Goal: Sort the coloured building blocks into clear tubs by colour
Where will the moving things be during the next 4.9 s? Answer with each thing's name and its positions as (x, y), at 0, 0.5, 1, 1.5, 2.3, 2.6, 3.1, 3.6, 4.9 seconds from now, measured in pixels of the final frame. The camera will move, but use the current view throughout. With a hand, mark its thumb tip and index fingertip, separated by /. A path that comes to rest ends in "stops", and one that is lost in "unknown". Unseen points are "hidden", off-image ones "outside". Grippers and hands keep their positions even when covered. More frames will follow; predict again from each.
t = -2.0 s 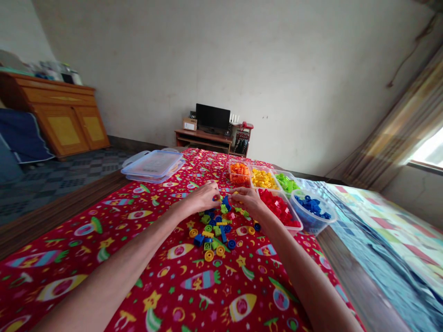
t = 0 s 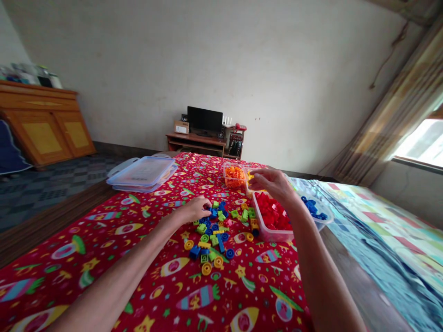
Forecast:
handful of blue blocks: (218, 207) (218, 207) (227, 209) (227, 212) (230, 209) (227, 202) (239, 196) (301, 195) hidden
left hand: (209, 213)/(210, 211) (210, 198)/(209, 195) (222, 201)/(225, 189) (206, 214)/(209, 211) (219, 196)/(221, 192) (231, 200)/(237, 197) (223, 192)/(221, 172) (213, 196)/(219, 193) (213, 212)/(218, 208)
right hand: (252, 175)/(247, 177) (227, 201)/(226, 207) (221, 199)/(223, 202) (226, 208)/(222, 206) (227, 199)/(225, 202) (230, 192)/(225, 194) (235, 191)/(238, 191) (300, 189)/(300, 188) (239, 198)/(234, 205)

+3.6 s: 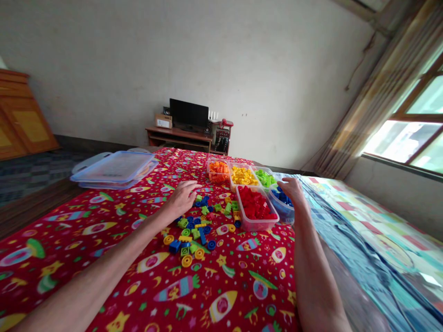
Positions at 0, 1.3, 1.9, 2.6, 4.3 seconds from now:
left hand: (195, 191)/(201, 189) (196, 207)/(201, 204) (200, 200)/(198, 196) (199, 207)/(207, 201) (212, 184)/(217, 179)
right hand: (279, 182)/(280, 181) (221, 192)/(215, 199) (218, 199)/(212, 203) (215, 210)/(208, 209) (215, 191)/(208, 192)

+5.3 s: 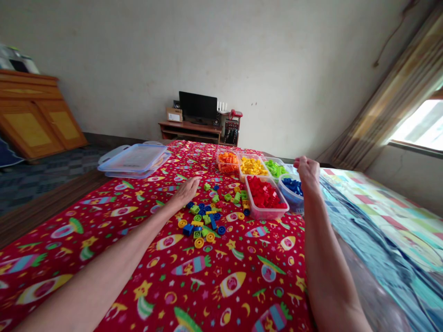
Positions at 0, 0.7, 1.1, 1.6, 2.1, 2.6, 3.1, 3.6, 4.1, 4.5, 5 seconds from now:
small bunch of green blocks: (239, 196) (239, 196) (241, 197) (226, 200) (226, 200) (221, 197) (224, 191) (275, 158) hidden hidden hidden
left hand: (200, 180)/(203, 182) (233, 188)/(234, 182) (243, 203)/(242, 197) (215, 193)/(217, 192) (199, 192)/(206, 193) (198, 192)/(206, 193) (199, 192)/(206, 192) (198, 192)/(206, 192) (197, 191)/(205, 192) (199, 191)/(206, 190) (212, 201)/(214, 198)

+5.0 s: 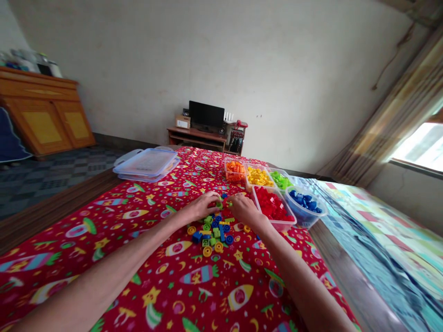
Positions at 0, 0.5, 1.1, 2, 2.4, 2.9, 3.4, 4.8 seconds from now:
handful of green blocks: (221, 203) (219, 195) (233, 199) (228, 200) (234, 200) hidden hidden hidden
left hand: (220, 209)/(222, 207) (220, 199)/(218, 197) (221, 198)/(223, 188) (225, 196)/(224, 187) (221, 194)/(220, 181) (204, 197)/(209, 192) (204, 198)/(210, 196) (212, 200)/(219, 195)
right hand: (232, 206)/(228, 205) (231, 198)/(228, 198) (228, 191)/(230, 194) (225, 189)/(224, 196) (229, 188)/(230, 194) unknown

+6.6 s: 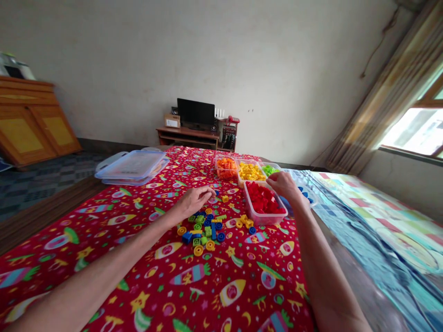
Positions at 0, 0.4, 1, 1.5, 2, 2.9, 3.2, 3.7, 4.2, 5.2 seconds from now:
handful of yellow blocks: (244, 221) (244, 221) (244, 221) (244, 221) (227, 212) (220, 205) (221, 207) (216, 205) (218, 208) (247, 158)
left hand: (213, 194)/(215, 197) (249, 268)/(261, 257) (225, 221)/(231, 214) (203, 243)/(218, 215) (199, 219)/(209, 206) (208, 205)/(211, 206) (212, 208)/(211, 208) (215, 198)/(216, 198) (201, 194)/(205, 195) (192, 197)/(199, 198)
right hand: (270, 179)/(268, 186) (276, 170)/(271, 175) (267, 173)/(263, 178) (238, 202)/(231, 201) (231, 213)/(226, 211) (224, 198)/(218, 203) (218, 194)/(217, 200) (218, 189)/(216, 200) (214, 197)/(220, 201) (247, 155)/(247, 158)

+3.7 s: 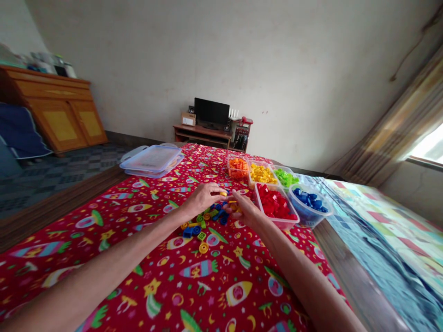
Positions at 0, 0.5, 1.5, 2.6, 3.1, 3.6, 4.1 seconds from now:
handful of yellow blocks: (232, 203) (233, 207) (264, 162) hidden hidden hidden hidden
small bunch of yellow blocks: hidden hidden (231, 204) (231, 204) (231, 204) (232, 192) (223, 195)
left hand: (226, 197)/(227, 197) (213, 192)/(215, 193) (203, 194)/(209, 196) (205, 192)/(209, 192) (208, 219)/(209, 215) (208, 210)/(204, 210) (218, 192)/(222, 187)
right hand: (230, 188)/(226, 199) (226, 195)/(230, 200) (259, 156)/(259, 160) (236, 193)/(233, 195) (229, 194)/(234, 199) (232, 186)/(228, 188) (219, 183)/(218, 191)

